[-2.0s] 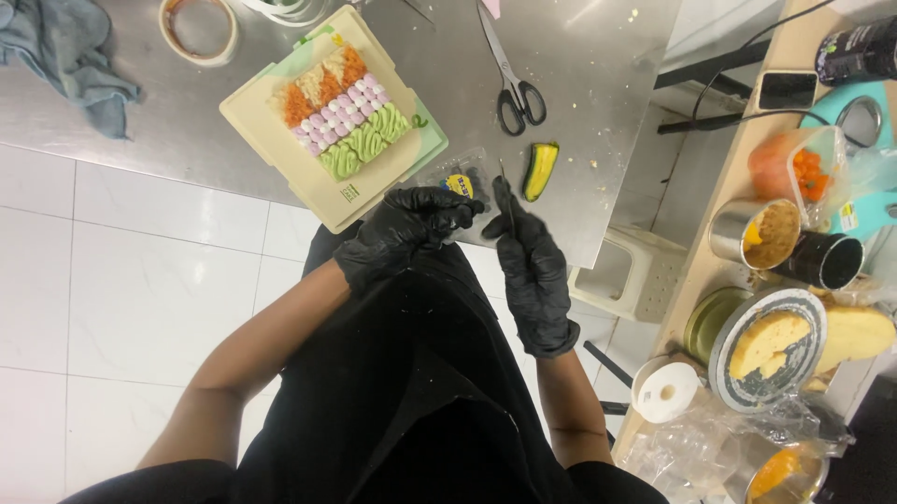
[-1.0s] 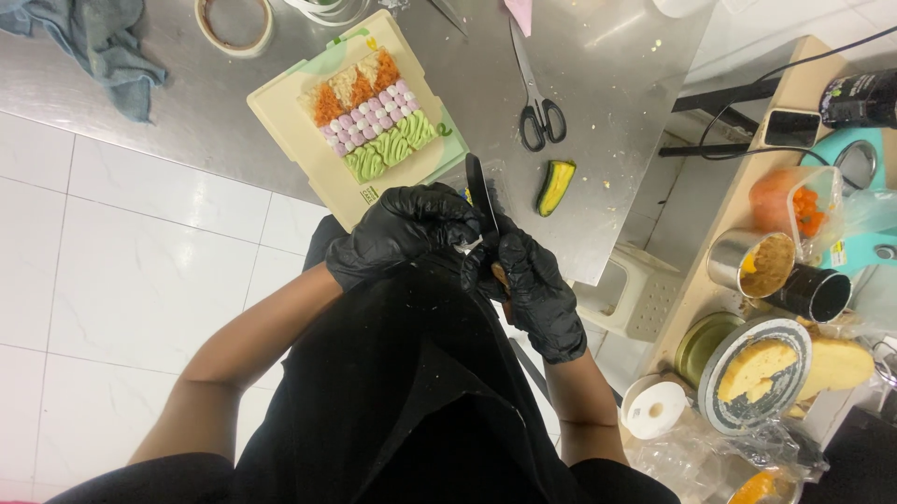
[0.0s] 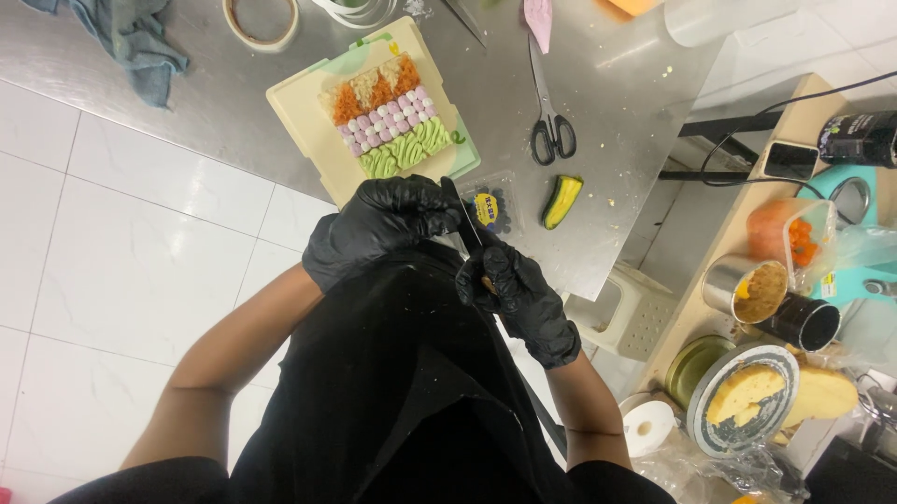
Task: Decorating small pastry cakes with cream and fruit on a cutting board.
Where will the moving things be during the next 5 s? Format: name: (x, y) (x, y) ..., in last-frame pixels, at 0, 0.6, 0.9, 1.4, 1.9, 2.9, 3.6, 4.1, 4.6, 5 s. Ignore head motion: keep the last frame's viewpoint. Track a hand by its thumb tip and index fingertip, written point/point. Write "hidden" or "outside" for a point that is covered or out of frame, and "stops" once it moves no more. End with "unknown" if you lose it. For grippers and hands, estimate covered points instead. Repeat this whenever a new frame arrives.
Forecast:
table knife with wooden handle: (469, 231) (467, 244) (479, 134) (456, 114) (471, 95) (430, 115) (441, 96) (401, 87) (391, 100) (387, 153)
left hand: (448, 230)/(458, 212) (421, 187)/(432, 163) (433, 179)/(437, 156) (417, 152)/(420, 123) (391, 133)/(388, 104) (382, 166)/(383, 146) (375, 152)/(378, 129) (297, 138)/(296, 110) (333, 146)/(333, 115) (359, 163)/(363, 134)
right hand: (494, 251)/(465, 229) (498, 274)/(486, 240) (442, 167)/(447, 130) (423, 135)/(425, 108) (436, 104)/(443, 77) (405, 145)/(401, 130) (411, 128)/(410, 114) (400, 110)/(401, 93) (398, 127)/(392, 94) (407, 167)/(385, 145)

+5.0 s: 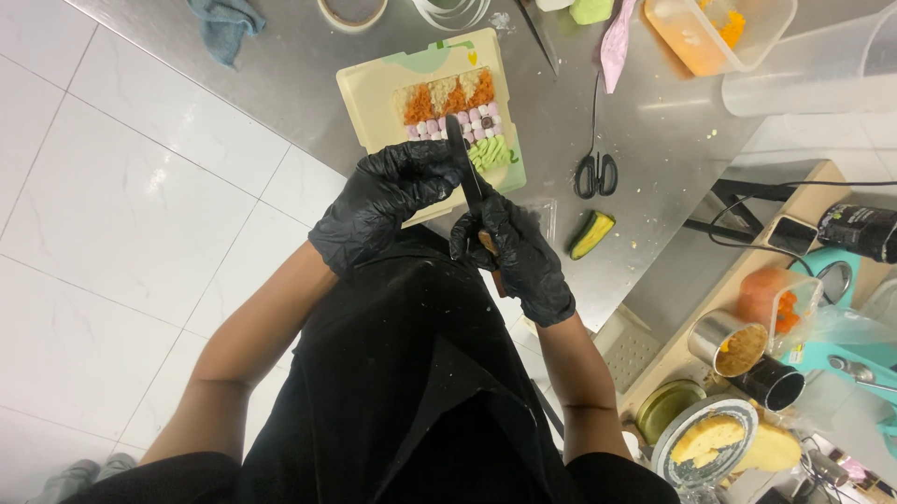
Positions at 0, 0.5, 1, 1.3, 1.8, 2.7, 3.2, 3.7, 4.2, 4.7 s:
table knife with wooden handle: (469, 182) (472, 194) (455, 208) (439, 223) (464, 206) (575, 200) (583, 239) (560, 241) (540, 242) (534, 233)
clear plastic blueberry box: (540, 220) (540, 220) (540, 220) (540, 220) (540, 220) (540, 220) (540, 220) (568, 260) (585, 259) (554, 239)
left hand: (443, 186)/(452, 159) (443, 199)/(451, 176) (429, 197)/(436, 171) (413, 194)/(422, 159) (430, 207)/(447, 191) (415, 144)/(419, 141) (464, 181)/(470, 167) (477, 253)/(480, 246) (486, 243)/(490, 242) (496, 242)/(502, 241)
right hand: (490, 203)/(465, 171) (489, 222)/(464, 201) (480, 225)/(454, 248) (455, 237)/(436, 220) (450, 220)/(450, 180) (523, 214)/(546, 179) (541, 244)/(561, 218) (498, 269)/(544, 236) (499, 266)/(570, 237) (507, 266)/(542, 229)

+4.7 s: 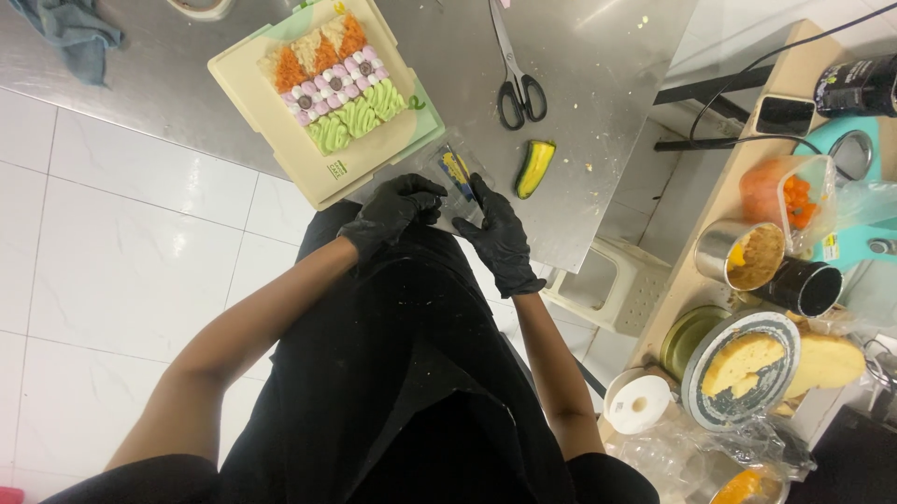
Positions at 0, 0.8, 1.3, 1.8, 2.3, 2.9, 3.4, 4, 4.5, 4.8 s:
table knife with wooden handle: (469, 179) (536, 179) (562, 137) (524, 168) (379, 185) (161, 122) (102, 66) outside (164, 4) (158, 45)
clear plastic blueberry box: (451, 174) (485, 154) (472, 153) stops
avocado wedge: (534, 168) (534, 168) (549, 159) (486, 173) (363, 140) (136, 99) (149, 37) (112, 41) (111, 52) (123, 78)
left hand: (433, 201)/(442, 199) (474, 186)/(480, 168) (451, 194)/(446, 189) (466, 160)/(490, 157) (331, 144)/(352, 106) (83, 120)/(97, 51) (82, 0)/(130, 1) (65, 27)/outside (21, 3)/outside (93, 49)/(132, 23)
right hand: (451, 222)/(477, 173) (520, 188)/(531, 169) (531, 165)/(576, 152) (481, 201)/(524, 156) (386, 218)/(411, 154) (192, 161)/(176, 81) (127, 115)/(120, 26) (105, 35)/outside (135, 52)/(153, 16) (123, 82)/(118, 24)

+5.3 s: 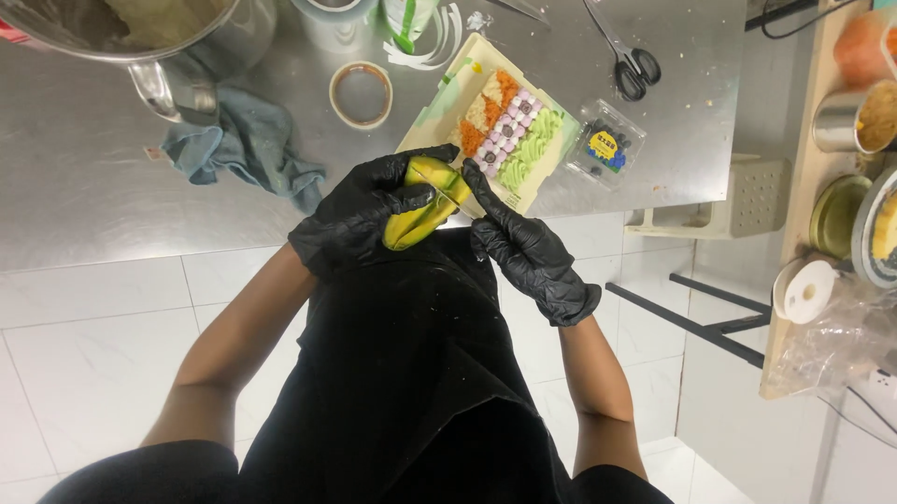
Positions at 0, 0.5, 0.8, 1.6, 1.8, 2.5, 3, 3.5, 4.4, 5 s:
table knife with wooden handle: (457, 207) (520, 210) (557, 198) (621, 112) (600, 112) (601, 112) (542, 194) (549, 201) (590, 171) (510, 160)
avocado wedge: (426, 203) (470, 217) (490, 231) (529, 185) (523, 181) (520, 173) (528, 173) (529, 179) (530, 157) (499, 130)
small avocado chunk: hidden hidden (526, 227) (606, 129) (599, 124) (598, 118) (613, 109) stops
left hand: (430, 197)/(448, 159) (478, 214)/(494, 176) (497, 230)/(513, 197) (533, 182)/(541, 141) (527, 177)/(534, 133) (528, 166)/(528, 125) (535, 182)/(537, 130) (537, 189)/(547, 144) (521, 151)/(530, 123) (483, 135)/(483, 94)
right hand: (474, 236)/(471, 175) (520, 249)/(512, 208) (523, 246)/(527, 216) (600, 139)/(609, 120) (591, 134)/(602, 108) (598, 125)/(611, 96) (571, 214)/(557, 174) (571, 225)/(566, 178) (600, 205)/(595, 145) (521, 196)/(532, 134)

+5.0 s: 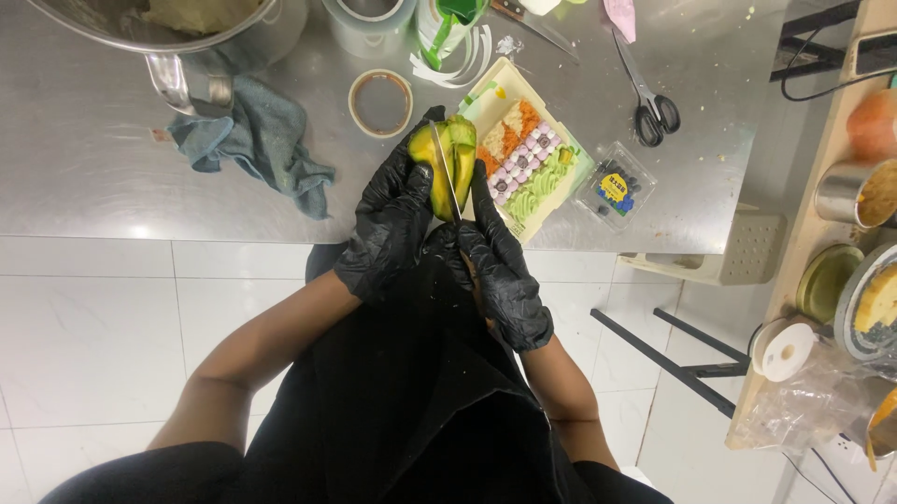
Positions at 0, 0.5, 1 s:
table knife with wooden handle: (453, 196) (426, 195) (451, 231)
avocado wedge: (444, 165) (408, 135) (397, 119)
left hand: (427, 169)/(432, 128) (385, 138)/(392, 106) (360, 108)/(381, 84)
right hand: (460, 232)/(477, 173) (439, 228)/(452, 163) (473, 265)/(471, 208)

